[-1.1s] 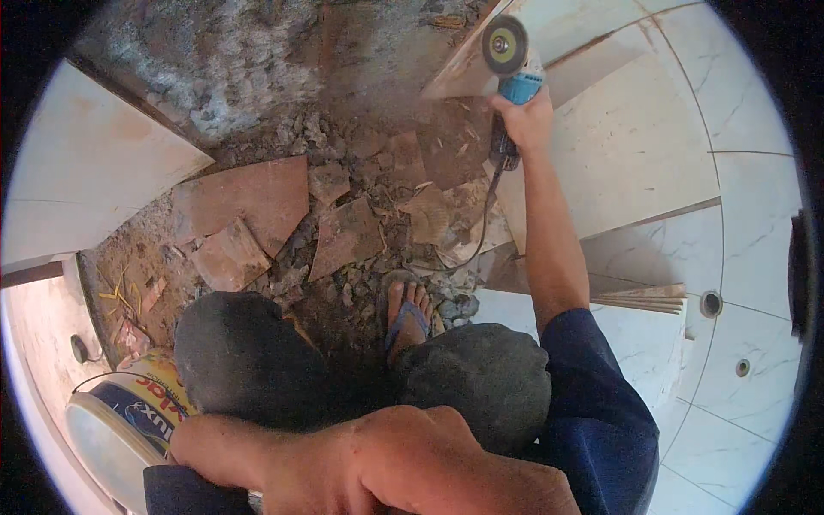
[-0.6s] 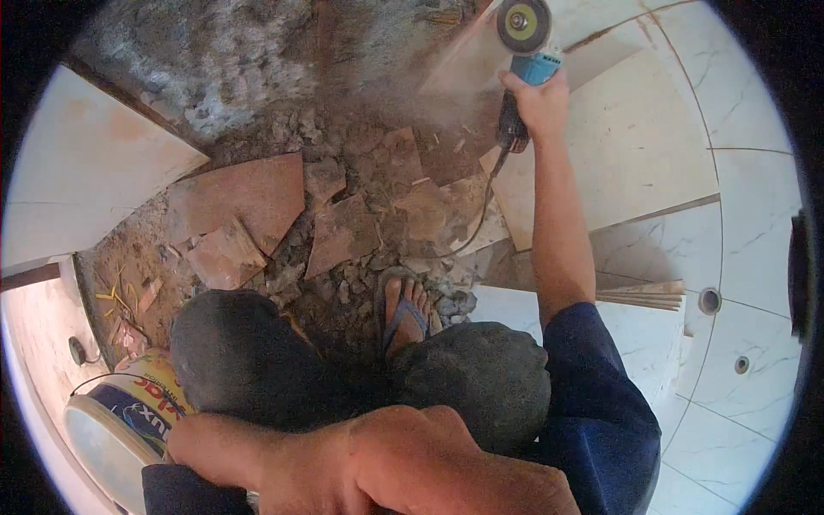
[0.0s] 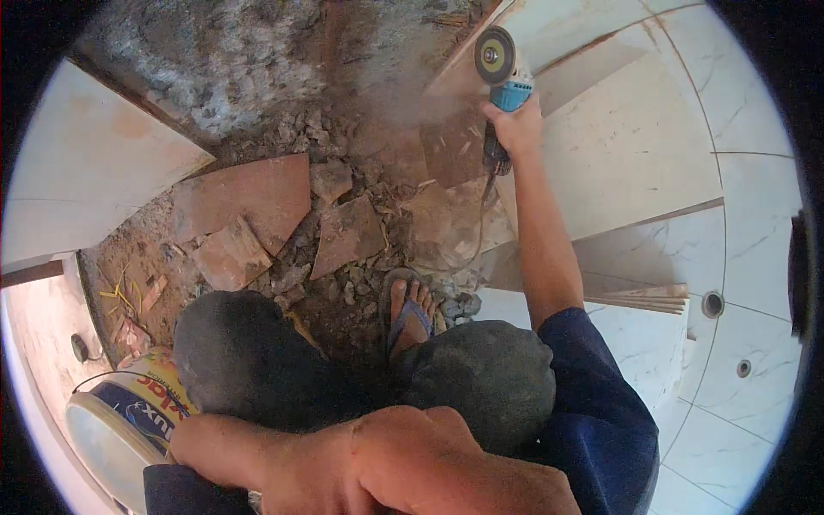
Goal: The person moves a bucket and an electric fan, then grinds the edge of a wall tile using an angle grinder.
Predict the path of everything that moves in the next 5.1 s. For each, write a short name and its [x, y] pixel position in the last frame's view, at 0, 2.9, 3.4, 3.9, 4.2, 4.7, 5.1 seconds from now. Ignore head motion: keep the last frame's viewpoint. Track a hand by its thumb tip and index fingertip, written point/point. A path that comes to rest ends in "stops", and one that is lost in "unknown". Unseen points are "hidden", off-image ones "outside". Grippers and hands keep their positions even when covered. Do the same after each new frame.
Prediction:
blue angle grinder: [507, 90] [488, 103] [488, 103] [489, 103] [508, 88] [495, 98] [487, 105]
right hand: [484, 103]/[520, 95] [467, 120]/[501, 113] [466, 120]/[500, 112] [466, 121]/[501, 112] [483, 104]/[519, 98] [474, 113]/[509, 103] [467, 122]/[501, 112]

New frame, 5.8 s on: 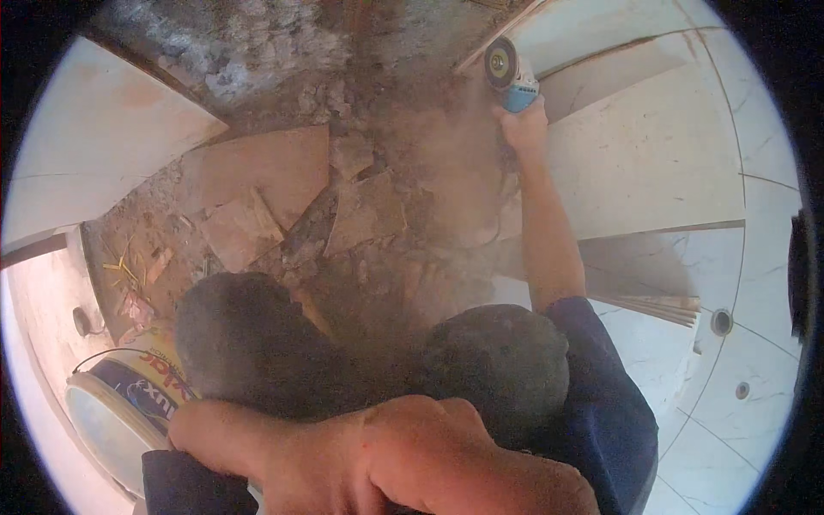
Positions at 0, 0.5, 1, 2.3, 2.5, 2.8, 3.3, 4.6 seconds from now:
blue angle grinder: [515, 93] [513, 95] [511, 97] [493, 129] [490, 121] [490, 115] [491, 112] [495, 109]
right hand: [494, 108]/[529, 103] [494, 112]/[528, 104] [491, 115]/[525, 107] [479, 152]/[494, 146] [480, 141]/[491, 135] [479, 139]/[495, 129] [478, 135]/[496, 127] [484, 131]/[503, 120]

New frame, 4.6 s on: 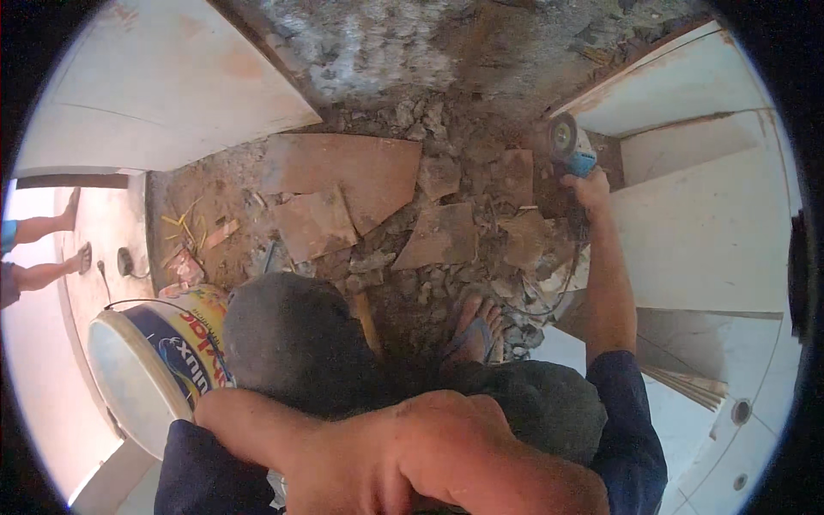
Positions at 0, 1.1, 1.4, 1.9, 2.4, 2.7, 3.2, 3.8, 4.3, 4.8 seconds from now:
blue angle grinder: [578, 160] hidden hidden hidden [557, 188] [578, 182] [574, 175] [582, 169] [577, 164] [575, 162]
right hand: [565, 180]/[584, 172] [520, 209]/[557, 173] [523, 207]/[570, 195] [532, 205]/[559, 186] [539, 207]/[567, 192] [559, 195]/[584, 190] [559, 192]/[569, 189] [566, 184]/[586, 179] [562, 181]/[583, 178] [558, 181]/[579, 176]

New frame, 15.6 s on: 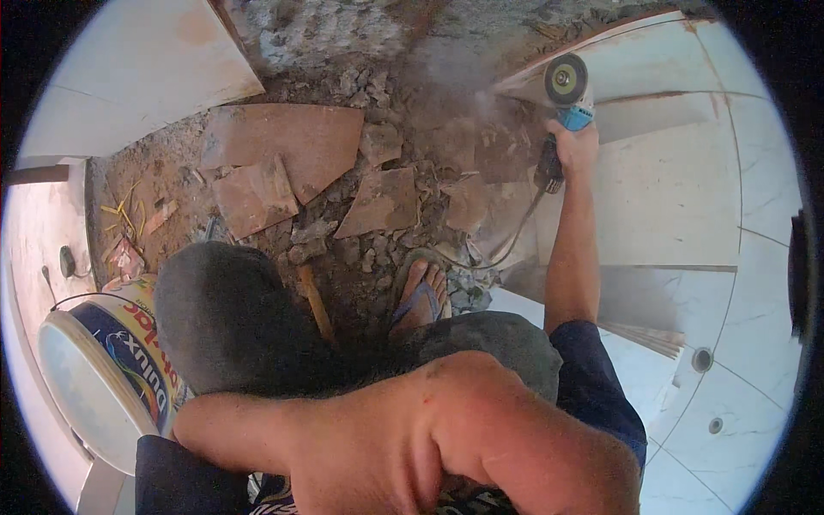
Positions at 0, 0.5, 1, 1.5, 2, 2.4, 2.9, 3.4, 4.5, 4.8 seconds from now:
blue angle grinder: [570, 113] [566, 112] [584, 109] [589, 107] [567, 113] [615, 102] [609, 101] [588, 105] [614, 99] [610, 99]
right hand: [550, 124]/[571, 121] [549, 122]/[566, 118] [565, 119]/[584, 115] [568, 115]/[584, 111] [550, 124]/[568, 121] [591, 101]/[610, 98] [589, 104]/[604, 102] [570, 112]/[586, 110] [592, 102]/[609, 100] [590, 100]/[608, 98]

